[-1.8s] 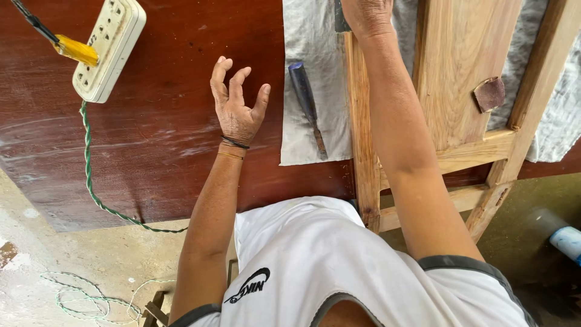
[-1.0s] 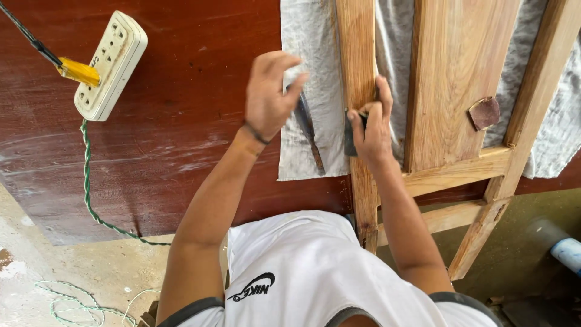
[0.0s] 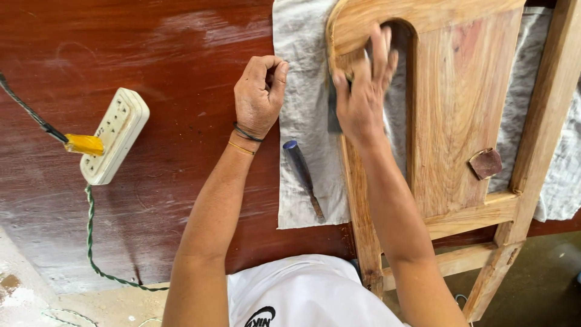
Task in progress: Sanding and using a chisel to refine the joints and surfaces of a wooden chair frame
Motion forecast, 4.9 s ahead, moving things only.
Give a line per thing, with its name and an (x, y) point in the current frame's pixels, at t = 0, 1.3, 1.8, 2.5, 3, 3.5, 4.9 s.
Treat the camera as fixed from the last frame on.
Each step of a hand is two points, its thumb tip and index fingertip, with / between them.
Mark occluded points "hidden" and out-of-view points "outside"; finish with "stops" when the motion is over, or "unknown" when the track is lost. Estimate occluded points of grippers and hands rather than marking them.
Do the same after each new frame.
chisel with dark blue handle: (304, 180) (304, 180) (304, 180) (425, 200) (396, 139) (373, 143) (366, 142)
dark gray sandpaper piece: (337, 107) (338, 100) (369, 181) (376, 197) stops
left hand: (284, 64)/(282, 66) (319, 41)/(314, 55) (345, 91)/(325, 69) (331, 49)/(313, 58) (326, 68)/(321, 79) (345, 106)/(336, 101) (343, 95)/(339, 100)
right hand: (340, 74)/(347, 86) (342, 66)/(356, 74) (332, 177)/(345, 165) (456, 226)/(474, 200) (431, 177)/(426, 171) (385, 188)/(392, 154) (380, 185)/(382, 154)

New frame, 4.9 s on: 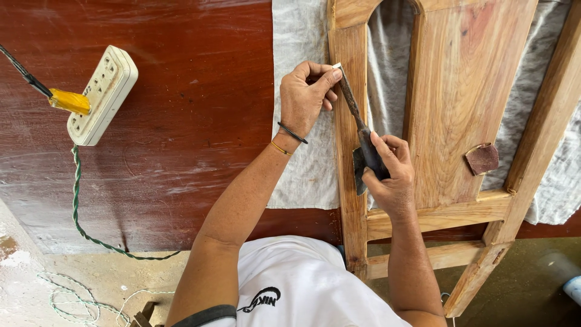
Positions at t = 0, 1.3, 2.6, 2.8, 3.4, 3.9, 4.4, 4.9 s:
chisel with dark blue handle: (360, 124) (357, 111) (356, 95) (354, 90) (354, 86) (354, 72) (356, 66) (357, 80)
left hand: (338, 70)/(334, 75) (338, 60)/(332, 66) (333, 36)/(328, 46) (334, 34)/(329, 44) (334, 28)/(329, 37) (333, 17)/(327, 29) (336, 5)/(327, 18) (335, 16)/(326, 26)
right hand: (369, 167)/(373, 135) (369, 158)/(371, 124) (368, 143)/(369, 107) (368, 141)/(369, 105) (367, 138)/(370, 99) (368, 130)/(370, 90) (368, 124)/(372, 82) (368, 129)/(372, 90)

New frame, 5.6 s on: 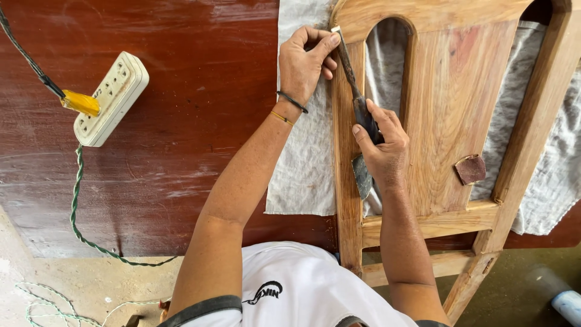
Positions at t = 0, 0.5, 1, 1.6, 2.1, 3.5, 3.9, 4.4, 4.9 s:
chisel with dark blue handle: (355, 90) (356, 88) (352, 70) (349, 98) (347, 94) (339, 102) (336, 89) (335, 90) (336, 95)
left hand: (339, 37)/(333, 44) (338, 34)/(331, 43) (336, 24)/(330, 33) (334, 47)/(332, 53) (332, 43)/(331, 49) (327, 47)/(327, 54) (327, 41)/(327, 46) stops
right hand: (358, 127)/(369, 103) (357, 124)/(369, 100) (355, 114)/(367, 89) (352, 132)/(364, 108) (350, 131)/(361, 107) (341, 136)/(349, 113) (337, 131)/(347, 107) stops

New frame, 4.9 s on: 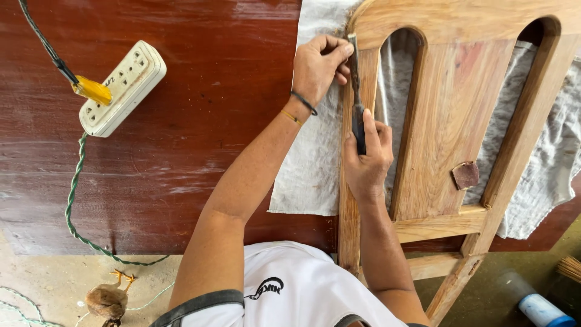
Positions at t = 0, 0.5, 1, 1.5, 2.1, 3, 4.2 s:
chisel with dark blue handle: (357, 96) (357, 94) (358, 90) (436, 63) (393, 69) (374, 80) (371, 75)
left hand: (351, 42)/(350, 49) (351, 42)/(350, 46) (353, 36)/(352, 42) (353, 58)/(353, 34) (358, 43)/(356, 49) (358, 33)/(352, 40) (359, 23)/(354, 33)
right hand: (354, 131)/(369, 108) (354, 129)/(370, 106) (353, 125)/(369, 103) (415, 104)/(439, 81) (397, 93)/(403, 65) (377, 98)/(379, 77) (372, 91)/(378, 71)

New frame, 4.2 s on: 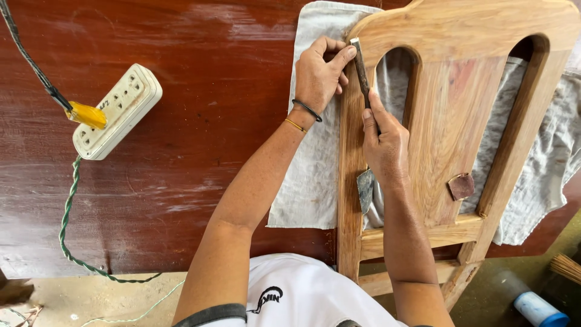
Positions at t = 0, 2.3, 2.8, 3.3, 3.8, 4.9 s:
chisel with dark blue handle: (367, 94) hidden hidden hidden (319, 125) (263, 142)
left hand: (355, 45)/(349, 53) (357, 30)/(348, 28) (359, 28)/(348, 27) (351, 42)/(340, 44) (285, 114)/(282, 124) (317, 152)/(320, 137)

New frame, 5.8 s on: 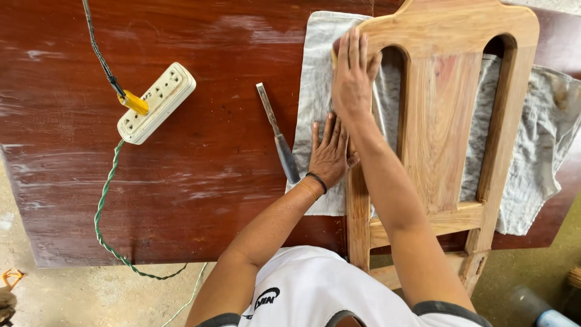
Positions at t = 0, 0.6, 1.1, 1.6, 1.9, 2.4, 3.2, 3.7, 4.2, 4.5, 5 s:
reddish-brown sandpaper piece: (344, 45) (341, 58) (347, 28) (351, 29) (354, 15) (365, 11) outside (345, 47) (348, 39) (370, 15) hidden
right hand: (348, 73)/(346, 39) (352, 74)/(343, 39) (357, 57)/(349, 19) (359, 55)/(354, 11) (360, 42)/(358, 3) (366, 28)/outside (383, 9)/outside (356, 51)/(351, 26) (347, 49)/(349, 23) (374, 21)/outside outside

